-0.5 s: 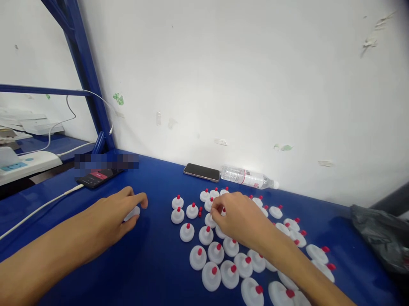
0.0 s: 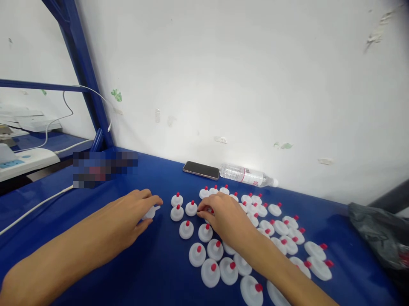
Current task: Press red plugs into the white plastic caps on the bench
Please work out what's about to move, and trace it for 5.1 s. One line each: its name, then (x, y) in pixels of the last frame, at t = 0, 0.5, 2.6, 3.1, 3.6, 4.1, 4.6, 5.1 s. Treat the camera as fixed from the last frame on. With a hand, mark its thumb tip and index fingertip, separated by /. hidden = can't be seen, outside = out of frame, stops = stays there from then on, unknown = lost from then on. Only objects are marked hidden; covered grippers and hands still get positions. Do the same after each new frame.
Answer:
white plastic cap: (150, 212) hidden hidden (196, 219) stops
white plastic cap: hidden hidden (84, 246) (121, 222) (147, 199) (167, 203) (167, 208) (168, 210)
right hand: (202, 211)/(198, 215) (210, 207)/(195, 202) (192, 188)/(206, 199) (194, 205)/(193, 216) (203, 206)/(200, 205) (206, 207)/(207, 210) (208, 216)/(207, 217) (195, 209)/(193, 209)

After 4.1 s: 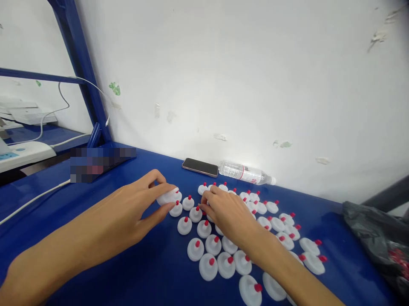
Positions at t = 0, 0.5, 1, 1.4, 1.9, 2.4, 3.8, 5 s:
white plastic cap: (167, 197) (168, 202) (168, 205) (174, 207) (173, 205) hidden (175, 204) (195, 189)
small red plug: hidden hidden hidden hidden hidden (183, 207) (191, 202) (192, 200)
left hand: (175, 202)/(178, 195) (175, 211)/(178, 200) (174, 212)/(182, 196) (176, 214)/(183, 207) (174, 208)/(183, 202) unknown
right hand: (204, 204)/(205, 207) (206, 213)/(205, 213) (194, 205)/(192, 205) (179, 215)/(182, 205) (184, 210)/(183, 206) (184, 209)/(183, 211) (181, 215)/(185, 202) (180, 201)/(182, 188)

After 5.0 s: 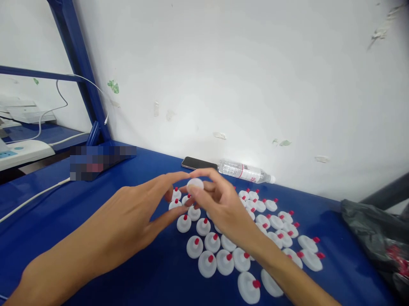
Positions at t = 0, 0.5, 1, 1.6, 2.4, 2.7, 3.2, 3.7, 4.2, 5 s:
white plastic cap: (195, 187) (205, 193) (203, 201) stops
small red plug: (191, 198) hidden hidden (204, 196) stops
left hand: (185, 208)/(191, 184) (177, 205)/(180, 201) (177, 209)/(180, 204) (178, 209)/(181, 207) (176, 211)/(179, 180) (182, 217)/(192, 194) (185, 189)/(189, 173) (174, 157)/(175, 156) (175, 160)/(178, 160) (177, 164)/(179, 163)
right hand: (180, 199)/(182, 187) (200, 182)/(200, 188) (202, 195)/(197, 206) (201, 180)/(199, 190) unknown

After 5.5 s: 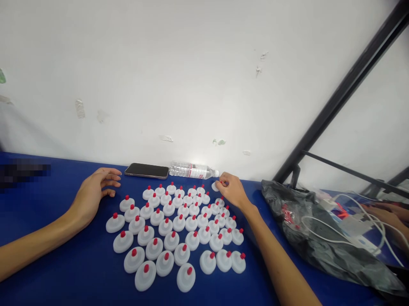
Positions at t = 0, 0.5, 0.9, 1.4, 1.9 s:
white cap with red plug: (216, 186) (221, 182) (219, 181) (221, 181) (214, 175)
left hand: (113, 176)/(117, 175) (113, 175)/(117, 175) (118, 179)/(122, 171) (118, 175)/(115, 173) (106, 182)/(120, 182)
right hand: (213, 180)/(214, 176) (215, 180)/(217, 175) (215, 180)/(221, 185) (218, 180)/(228, 187) (208, 171)/(220, 187)

